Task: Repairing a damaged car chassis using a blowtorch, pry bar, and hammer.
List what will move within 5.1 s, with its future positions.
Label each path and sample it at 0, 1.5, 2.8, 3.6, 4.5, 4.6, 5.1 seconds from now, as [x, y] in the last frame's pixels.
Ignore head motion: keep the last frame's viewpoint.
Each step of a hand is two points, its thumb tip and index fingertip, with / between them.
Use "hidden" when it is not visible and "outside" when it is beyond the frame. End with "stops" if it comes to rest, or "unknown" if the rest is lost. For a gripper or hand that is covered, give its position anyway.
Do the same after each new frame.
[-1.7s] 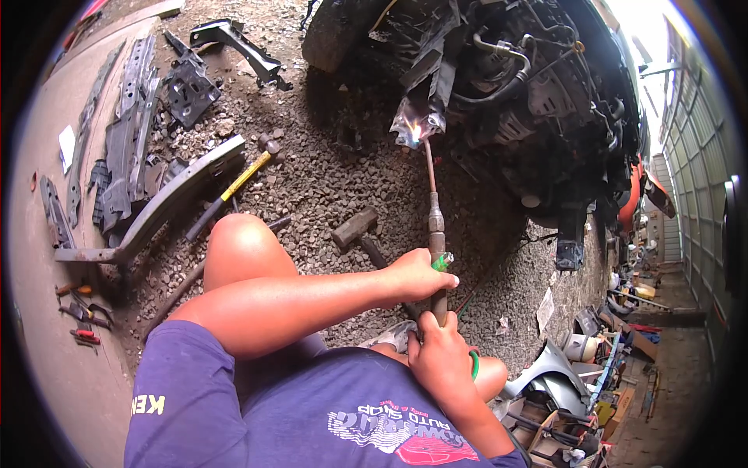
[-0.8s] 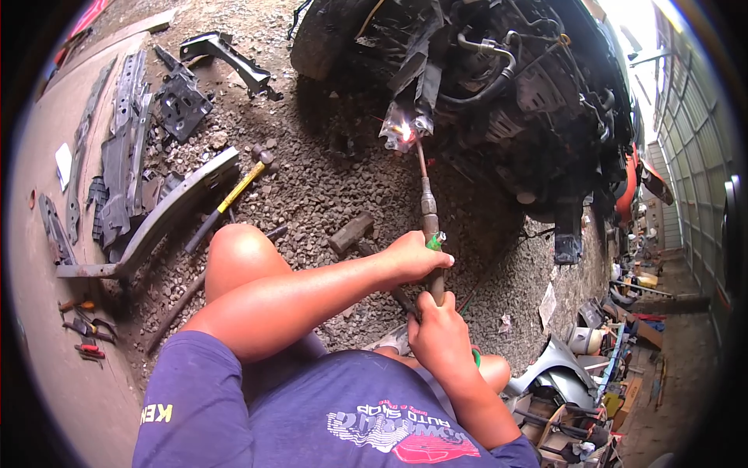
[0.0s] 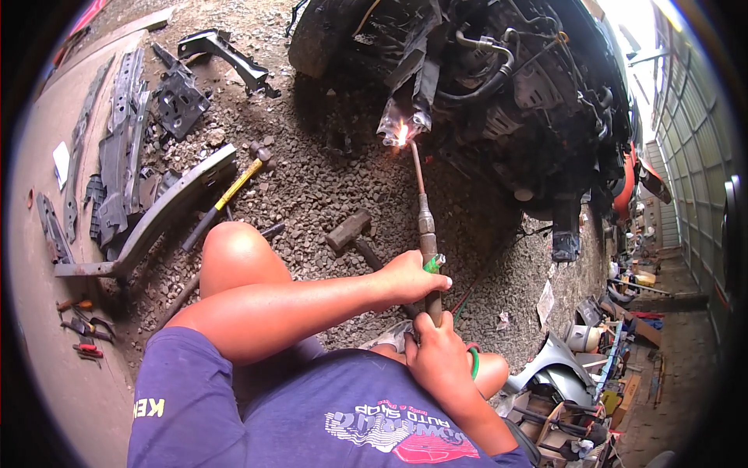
gas blowtorch: [427, 228] [425, 230] [438, 200] [409, 259] [408, 277] stops
green lighter: [435, 264] [431, 265] [442, 244] [190, 206] hidden hidden hidden
steel pry bar: [181, 300] [181, 300] [181, 300] [181, 300] [229, 232] [238, 217] [220, 226]
left hand: [447, 283]/[433, 283] [445, 286]/[429, 286] [451, 261]/[431, 263] [206, 218]/[194, 218] [308, 285]/[318, 272] [318, 266]/[324, 253] [277, 254]/[279, 242]
right hand: [409, 339]/[421, 328] [408, 340]/[420, 331] [436, 315]/[433, 293] [407, 299]/[410, 286] [386, 321]/[392, 306] [390, 323]/[389, 314] [421, 336]/[415, 336]

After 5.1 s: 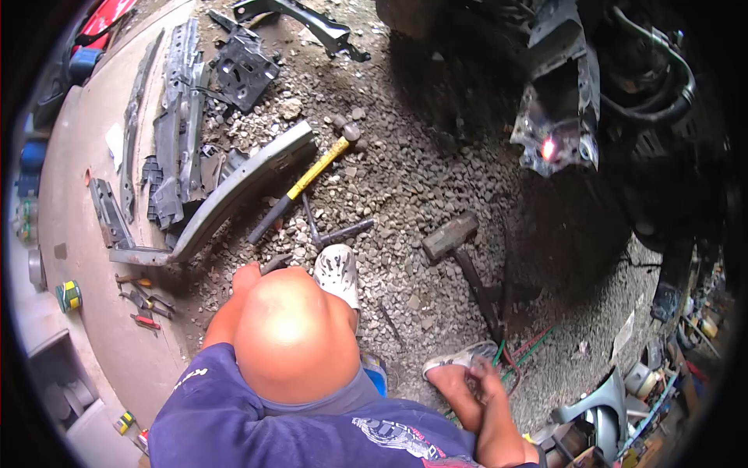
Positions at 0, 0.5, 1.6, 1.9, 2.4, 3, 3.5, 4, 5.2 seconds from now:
steel pry bar: [267, 268] hidden [316, 196] [297, 161] [213, 186] [345, 127] [379, 109] [386, 84] [394, 97]
yellow-handled ball-peen hammer: [306, 180] [309, 171] [394, 216] [464, 337] [455, 364] [466, 365] [501, 372] [551, 349] [631, 263]
left hand: [340, 323]/[347, 300] [263, 233]/[253, 212] [360, 247]/[343, 244] [277, 227]/[273, 206] [181, 247]/[176, 225] [323, 175]/[298, 184] [389, 149]/[363, 137] [388, 110]/[376, 95] [384, 111]/[373, 104]
right hand: [497, 393]/[491, 386] [538, 463]/[527, 457] [416, 188]/[407, 190] [446, 323]/[445, 321] [443, 363]/[441, 355] [454, 365]/[452, 352] [489, 376]/[491, 362] [543, 387]/[557, 354] [637, 310]/[644, 303]

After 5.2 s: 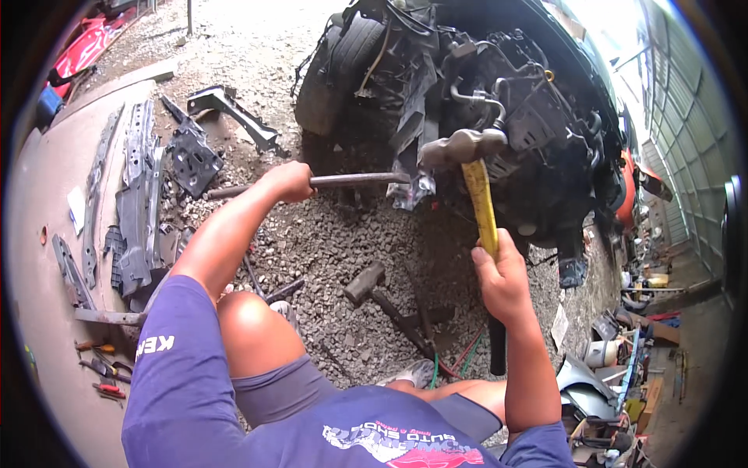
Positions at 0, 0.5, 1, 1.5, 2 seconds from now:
yellow-handled ball-peen hammer: [489, 240] [602, 209] [450, 202] [499, 258] [625, 192]
right hand: [477, 245]/[482, 242] [589, 218]/[584, 211] [423, 209]/[434, 203] [486, 268]/[488, 266] [623, 190]/[609, 182]

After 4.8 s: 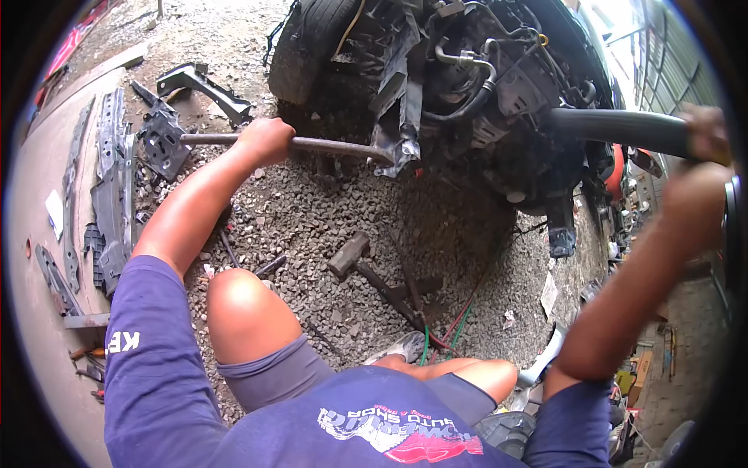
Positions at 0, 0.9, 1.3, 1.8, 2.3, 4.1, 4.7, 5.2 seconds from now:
steel pry bar: [288, 142] [243, 200] [248, 225] [223, 226] [279, 172] [282, 146] [275, 149] [302, 148]
yellow-handled ball-peen hammer: [695, 138] [451, 305] [461, 243] [403, 304] [476, 268] [654, 159] [504, 228] [719, 205]
left hand: [286, 144]/[289, 145] [241, 209]/[239, 205] [255, 238]/[250, 228] [236, 238]/[226, 229] [282, 183]/[276, 176] [292, 147]/[286, 147] [273, 153]/[272, 153] [284, 151]/[283, 152]
right hand: [686, 144]/[670, 142] [443, 312]/[445, 310] [450, 243]/[454, 237] [399, 306]/[406, 303] [469, 273]/[466, 275] [602, 149]/[592, 145] [496, 233]/[497, 245] [705, 197]/[684, 195]

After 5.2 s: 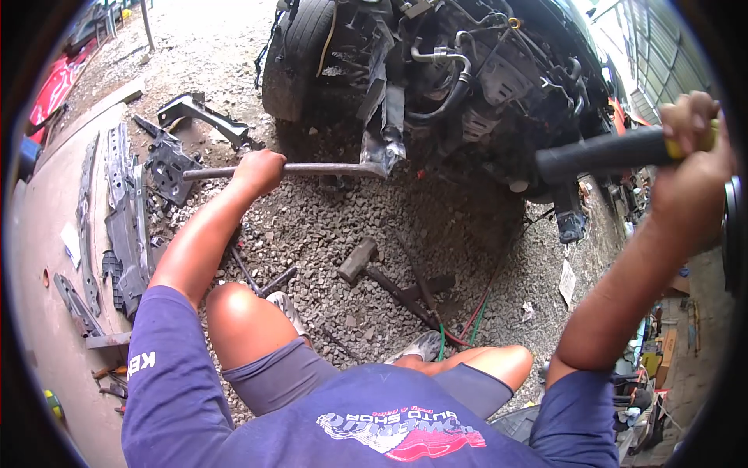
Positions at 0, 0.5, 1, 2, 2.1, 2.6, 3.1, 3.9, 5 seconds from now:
steel pry bar: [285, 168] [221, 187] [211, 259] [164, 274] [126, 289] [187, 268] [182, 276] [186, 267] [212, 263]
yellow-handled ball-peen hammer: [690, 140] [451, 283] [384, 285] [262, 304] [246, 315] [301, 275] [331, 254] [387, 314] [397, 252]
left hand: [269, 174]/[268, 175] [225, 201]/[216, 200] [222, 277]/[212, 261] [192, 283]/[183, 277] [194, 282]/[186, 276] [199, 286]/[189, 278] [193, 292]/[182, 284] [193, 285]/[184, 276] [225, 276]/[218, 273]
right hand: [673, 136]/[650, 141] [440, 284]/[445, 281] [367, 274]/[373, 262] [239, 287]/[239, 271] [221, 304]/[217, 283] [271, 252]/[279, 237] [328, 223]/[331, 214] [372, 291]/[370, 279] [387, 235]/[384, 231]

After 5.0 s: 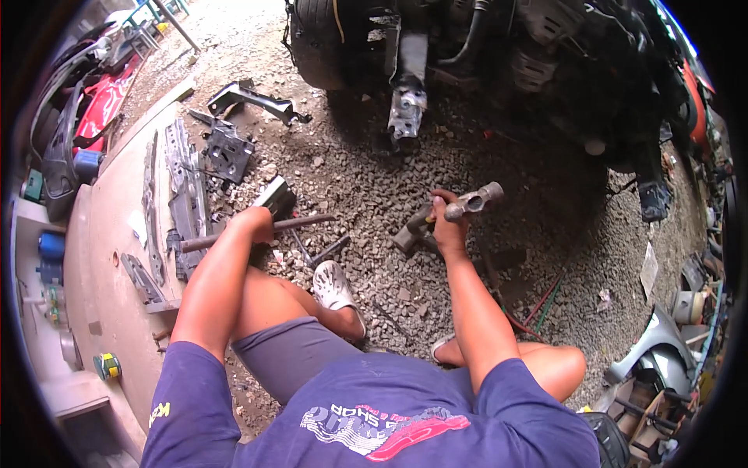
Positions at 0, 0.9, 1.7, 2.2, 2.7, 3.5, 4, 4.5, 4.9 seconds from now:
gas blowtorch: [491, 275] [491, 275] [497, 266] [479, 260] [462, 238] [408, 221] [272, 181] [269, 329] [442, 248]
green lighter: hidden hidden hidden hidden hidden [305, 322] [280, 290] [348, 221] [404, 216]
steel pry bar: [257, 229] [255, 231] [251, 229] [249, 235] [330, 233] [317, 270] [299, 268] stops
yellow-handled ball-peen hammer: [450, 216] [417, 240] [444, 291] stops
left hand: [269, 241]/[264, 238] [251, 249]/[246, 243] [251, 242]/[245, 239] [255, 251]/[247, 246] [298, 323]/[299, 315] [284, 307]/[284, 301] [286, 280]/[290, 278] [338, 234]/[345, 237] [386, 244]/[391, 215]
right hand: [437, 196]/[434, 191] [413, 243]/[413, 234] [484, 296]/[492, 293] [456, 289]/[458, 285] [487, 318]/[495, 296] [573, 357]/[577, 319] [421, 416]/[431, 348] [390, 374]/[387, 326] [408, 327]/[425, 305]

